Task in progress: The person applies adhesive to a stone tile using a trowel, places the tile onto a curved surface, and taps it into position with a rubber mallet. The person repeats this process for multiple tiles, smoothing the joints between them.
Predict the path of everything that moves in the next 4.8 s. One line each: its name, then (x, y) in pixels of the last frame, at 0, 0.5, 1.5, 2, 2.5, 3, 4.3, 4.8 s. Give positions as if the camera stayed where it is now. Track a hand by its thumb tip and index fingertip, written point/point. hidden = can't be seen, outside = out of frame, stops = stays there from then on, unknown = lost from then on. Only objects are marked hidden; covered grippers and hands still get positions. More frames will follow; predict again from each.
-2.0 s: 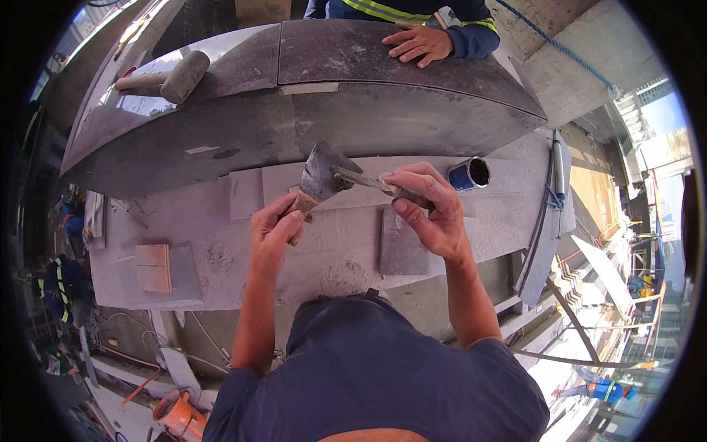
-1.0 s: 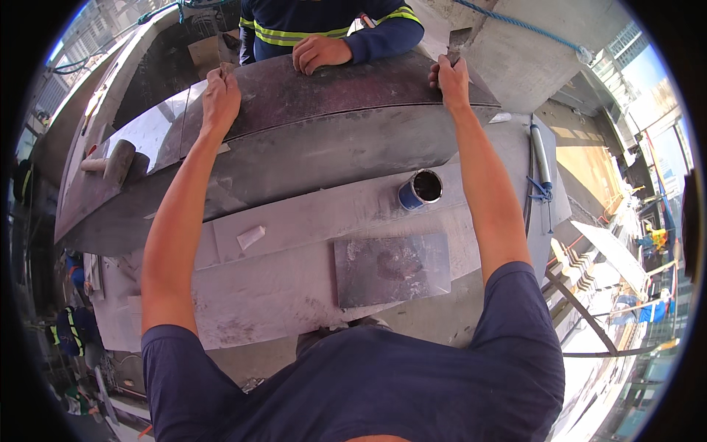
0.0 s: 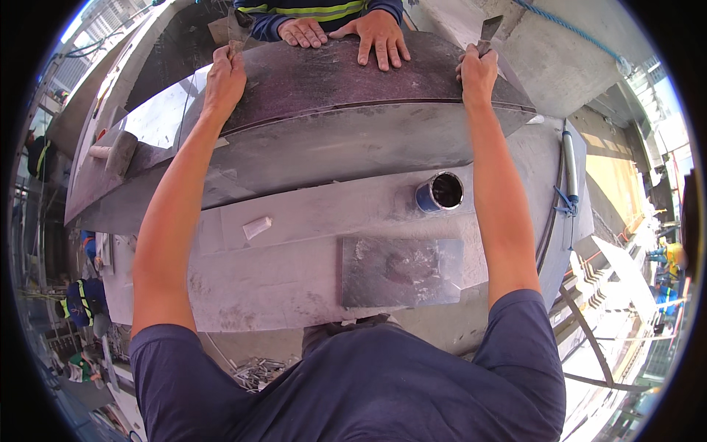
wide putty knife with wooden handle: (234, 42) (205, 59) (218, 250) (186, 229) (178, 254) (161, 255) (165, 247) (206, 265)
putty knife with dark purplish blade: (485, 42) (485, 60) (226, 253) (258, 226) (263, 142) (267, 139) (208, 268) (199, 259)
dark stone tile slab: (348, 75) (320, 70) stops
piece of masking tape: (220, 143) (220, 143) (220, 143) (220, 143) (215, 143) (216, 143) (180, 300) hidden
left hand: (240, 52)/(233, 49) (204, 81)/(209, 75) (207, 263)/(221, 251) (179, 249)/(190, 231) (175, 270)/(182, 255) (160, 273)/(165, 257) (164, 267)/(165, 251) (197, 283)/(200, 267)
right hand: (471, 45)/(473, 53) (475, 66)/(463, 65) (240, 268)/(222, 246) (251, 240)/(260, 227) (239, 142)/(248, 149) (241, 139)/(244, 147) (204, 281)/(209, 281) (198, 276)/(200, 263)

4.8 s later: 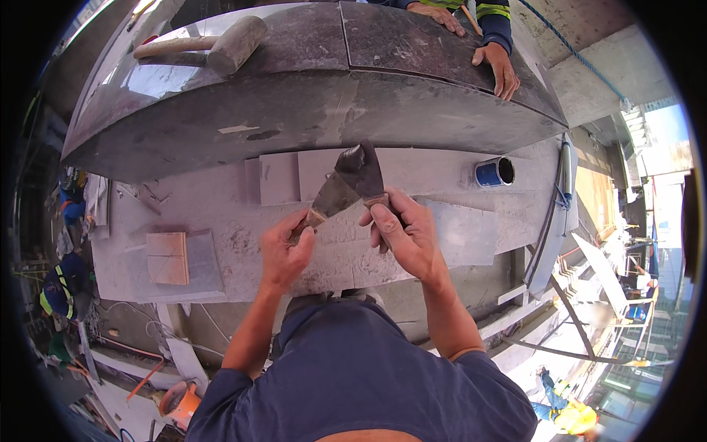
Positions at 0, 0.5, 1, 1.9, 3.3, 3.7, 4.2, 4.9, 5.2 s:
wide putty knife with wooden handle: (324, 208) (331, 201) (334, 200) (334, 192) (315, 192) (316, 187) (311, 187) (304, 189) (305, 185)
putty knife with dark purplish blade: (372, 191) (420, 176) (394, 192) (426, 176) (405, 105) (407, 101) (422, 101) (419, 99) (423, 110)
left hand: (306, 230)/(312, 210) (308, 227)/(322, 207) (317, 220)/(324, 200) (317, 218)/(330, 200) (302, 214)/(304, 194) (303, 211)/(306, 193) (299, 211)/(302, 192) (293, 214)/(297, 194) (294, 210)/(296, 190)
right hand: (373, 210)/(362, 197) (430, 195)/(420, 164) (422, 205)/(400, 184) (438, 199)/(426, 176) (400, 124)/(411, 103) (408, 126)/(415, 102) (432, 123)/(430, 96) (432, 121)/(428, 97) (427, 129)/(426, 109)

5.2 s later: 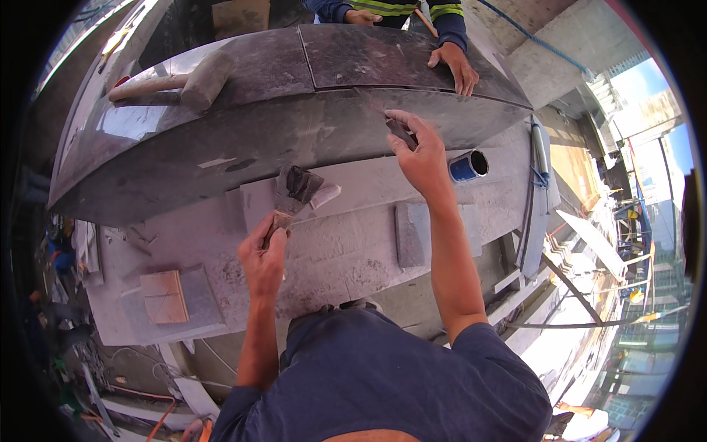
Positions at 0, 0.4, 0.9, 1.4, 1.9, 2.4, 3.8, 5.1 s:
wide putty knife with wooden handle: (286, 208) (310, 184) (352, 190) (390, 195) (405, 203) (394, 198) (448, 162) (449, 172)
putty knife with dark purplish blade: (387, 119) (366, 195) (388, 204) (492, 140) (465, 113) (473, 115) (483, 174) (510, 118)
left hand: (279, 233)/(278, 214) (299, 209)/(297, 186) (336, 215)/(334, 190) (383, 216)/(379, 199) (400, 223)/(395, 209) (388, 219)/(381, 203) (441, 179)/(438, 164) (445, 185)/(442, 171)
right hand: (393, 136)/(389, 118) (378, 214)/(369, 198) (395, 219)/(385, 209) (492, 151)/(495, 136) (464, 126)/(471, 114) (475, 132)/(478, 115) (491, 190)/(490, 176) (507, 130)/(514, 119)

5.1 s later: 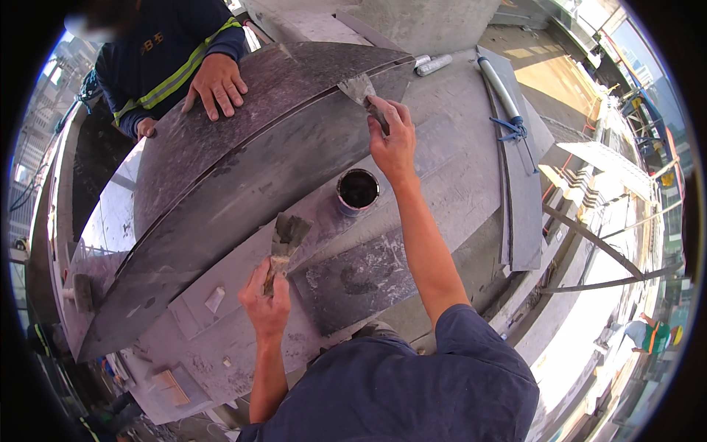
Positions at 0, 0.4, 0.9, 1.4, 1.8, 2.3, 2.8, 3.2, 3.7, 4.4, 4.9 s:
wide putty knife with wooden handle: (282, 254) (282, 253) (281, 254) (286, 211) (298, 210) (289, 235) (282, 243) (280, 244) (224, 256) (184, 338) (112, 326)
putty knife with dark purplish blade: (368, 101) (370, 99) (375, 102) (343, 192) (385, 147) (411, 82) (405, 84) (404, 91) (280, 262) (137, 301) (114, 196)
left hand: (276, 277)/(270, 259) (276, 278)/(270, 259) (275, 278)/(270, 259) (277, 239)/(269, 219) (287, 237)/(281, 214) (281, 261)/(277, 241) (276, 268)/(273, 252) (275, 271)/(271, 252) (229, 281)/(222, 264) (189, 356)/(180, 344) (120, 343)/(113, 330)
right hand: (374, 121)/(373, 99) (386, 120)/(377, 97) (393, 122)/(381, 100) (377, 205)/(353, 189) (408, 165)/(392, 144) (409, 101)/(414, 79) (403, 101)/(410, 82) (408, 108)/(411, 88) (288, 272)/(279, 257) (141, 316)/(140, 293) (121, 200)/(110, 200)

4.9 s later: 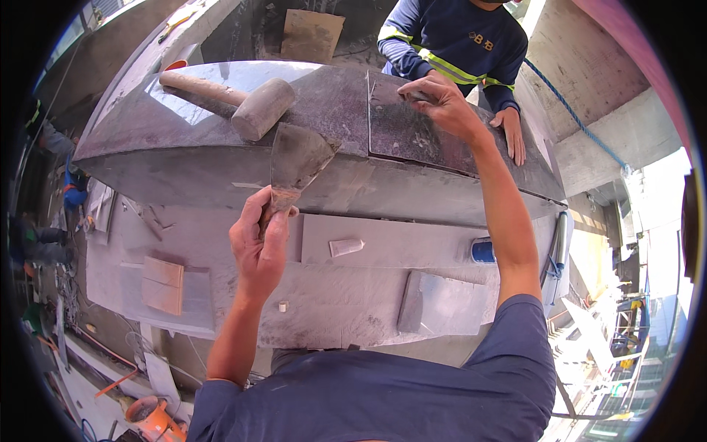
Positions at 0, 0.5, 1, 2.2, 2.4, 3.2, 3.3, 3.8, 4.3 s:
wide putty knife with wooden handle: (288, 186) (283, 216) (287, 208) (310, 199) (309, 211) (304, 249) (304, 253) (287, 234) (307, 228)
putty knife with dark purplish blade: (411, 97) (392, 96) (391, 97) (347, 234) (341, 241) (361, 236) (362, 236) (411, 196) (354, 238)
left hand: (276, 214)/(280, 190) (278, 241)/(278, 223) (281, 234)/(282, 216) (311, 231)/(307, 208) (310, 243)/(302, 219) (290, 267)/(300, 254) (293, 271)/(303, 260) (283, 256)/(288, 240) (303, 254)/(301, 232)
right hand: (412, 107)/(402, 93) (408, 102)/(394, 94) (411, 102)/(394, 95) (358, 249)/(348, 229) (351, 253)/(342, 235) (384, 244)/(371, 240) (388, 239)/(373, 237) (411, 214)/(411, 189) (362, 253)/(357, 235)

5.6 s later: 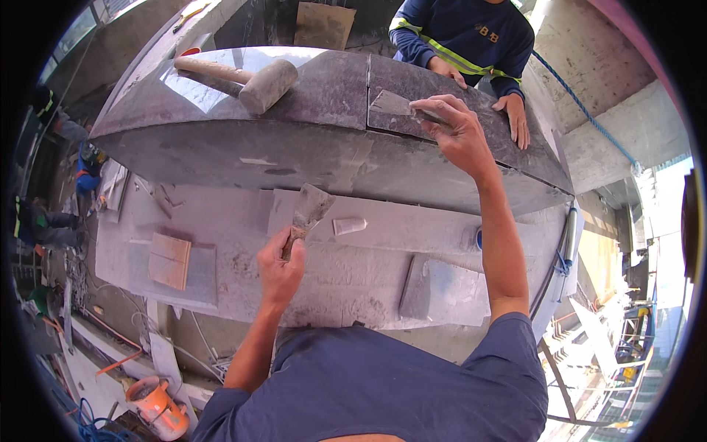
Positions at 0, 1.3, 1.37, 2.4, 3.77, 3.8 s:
wide putty knife with wooden handle: (303, 222) (273, 246) (274, 251) (214, 275) (224, 292) (221, 291)
putty knife with dark purplish blade: (407, 108) (355, 197) (336, 213) (198, 274) (222, 286) (221, 286)
left hand: (297, 243)/(297, 230) (278, 263)/(284, 255) (268, 272)/(277, 264) (210, 283)/(210, 276) (229, 292)/(236, 294) (227, 292)/(234, 294)
right hand: (428, 122)/(415, 104) (358, 208)/(340, 188) (345, 226)/(328, 209) (222, 280)/(222, 278) (235, 300)/(223, 288) (233, 301)/(221, 289)

